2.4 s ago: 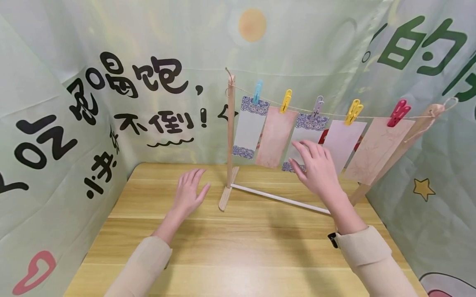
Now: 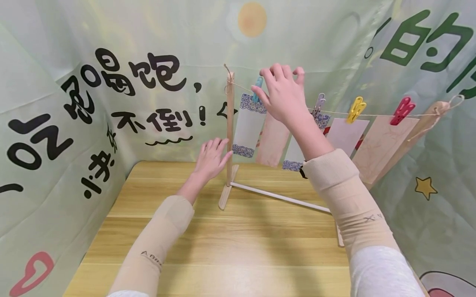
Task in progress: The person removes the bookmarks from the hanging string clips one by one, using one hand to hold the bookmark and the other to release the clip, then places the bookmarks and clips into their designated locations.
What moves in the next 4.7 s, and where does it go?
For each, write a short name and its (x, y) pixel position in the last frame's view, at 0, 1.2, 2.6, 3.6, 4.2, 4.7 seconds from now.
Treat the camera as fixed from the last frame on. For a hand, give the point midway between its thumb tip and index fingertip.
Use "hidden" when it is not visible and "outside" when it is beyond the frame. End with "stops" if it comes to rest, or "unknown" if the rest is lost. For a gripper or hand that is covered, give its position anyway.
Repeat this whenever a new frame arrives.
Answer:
right hand: (261, 79) (262, 81) (262, 82) (265, 80) (270, 73) (271, 72)

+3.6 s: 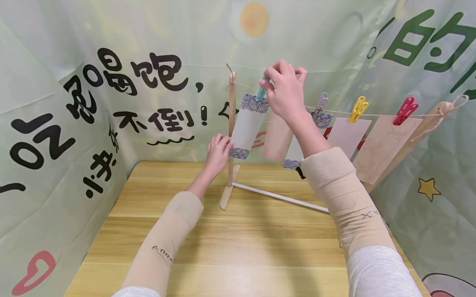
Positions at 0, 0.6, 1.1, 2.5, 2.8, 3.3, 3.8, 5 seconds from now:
white bookmark with blue patterned ends: (248, 126) (248, 125) (247, 126) (235, 135) (230, 138) (224, 146) (217, 153) (194, 173)
light blue clothespin: (262, 91) (265, 87) (266, 86) (269, 91) (267, 99) (264, 117) (260, 135) (255, 168)
left hand: (237, 142) (236, 142) (235, 142) (225, 152) (222, 155) (216, 163) (209, 171) (189, 191)
right hand: (267, 80) (272, 73) (273, 73) (272, 88) (270, 96) (265, 115) (263, 133) (255, 169)

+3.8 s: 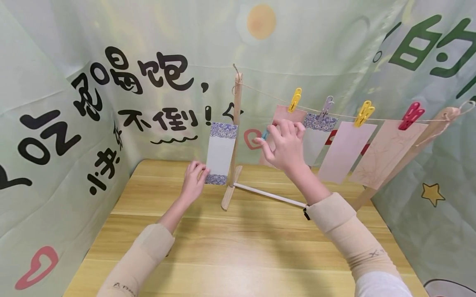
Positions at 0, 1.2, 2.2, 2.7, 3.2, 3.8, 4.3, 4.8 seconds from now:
white bookmark with blue patterned ends: (221, 153) (197, 173) (183, 192) (176, 200) (171, 207) (166, 213) (161, 217) (159, 221)
light blue clothespin: (265, 136) (259, 169) (257, 190) (257, 199) (257, 205) (256, 210) stops
left hand: (212, 170) (192, 191) (176, 209) (169, 216) (162, 221) (156, 225) (150, 227) (147, 229)
right hand: (268, 134) (259, 169) (257, 191) (256, 198) (257, 202) (256, 206) stops

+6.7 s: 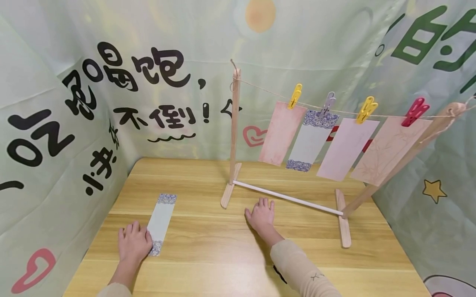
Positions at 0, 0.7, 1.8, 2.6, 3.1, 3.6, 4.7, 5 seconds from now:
left hand: (148, 232) (149, 232) (167, 213) (195, 200) (212, 191) (226, 182) (246, 167) (250, 164)
right hand: (256, 209) (256, 210) (261, 194) (272, 174) (278, 158) (287, 142) (303, 109) (306, 100)

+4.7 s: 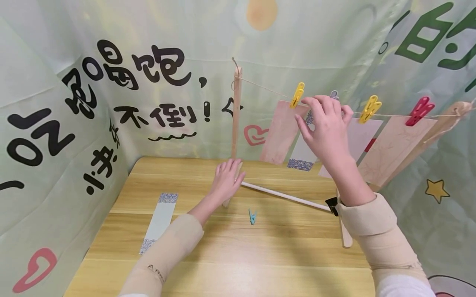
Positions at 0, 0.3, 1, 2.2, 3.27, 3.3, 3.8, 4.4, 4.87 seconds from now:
left hand: (248, 166) (252, 163) (261, 155) (270, 149) (271, 154) (271, 154) stops
right hand: (305, 108) (308, 99) (309, 88) (303, 87) (302, 88) (302, 88) (302, 88) (305, 83) (312, 79)

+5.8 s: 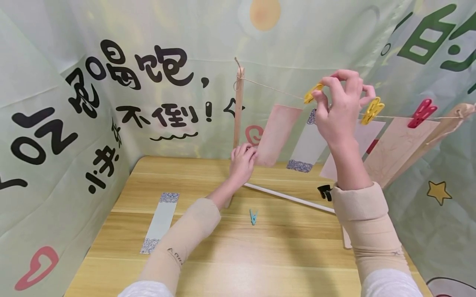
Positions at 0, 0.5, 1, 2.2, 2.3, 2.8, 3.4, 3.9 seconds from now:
pink bookmark: (277, 136) (268, 139) (262, 143) (239, 159) (236, 159) (228, 166) (217, 174) (207, 181)
yellow clothespin: (312, 94) (310, 105) (306, 119) (292, 147) (291, 149) (289, 156) (285, 167) (283, 176)
left hand: (262, 154) (254, 157) (248, 161) (228, 177) (226, 177) (220, 184) (209, 193) (199, 200)
right hand: (323, 83) (320, 96) (314, 113) (296, 145) (295, 147) (292, 156) (289, 166) (286, 175)

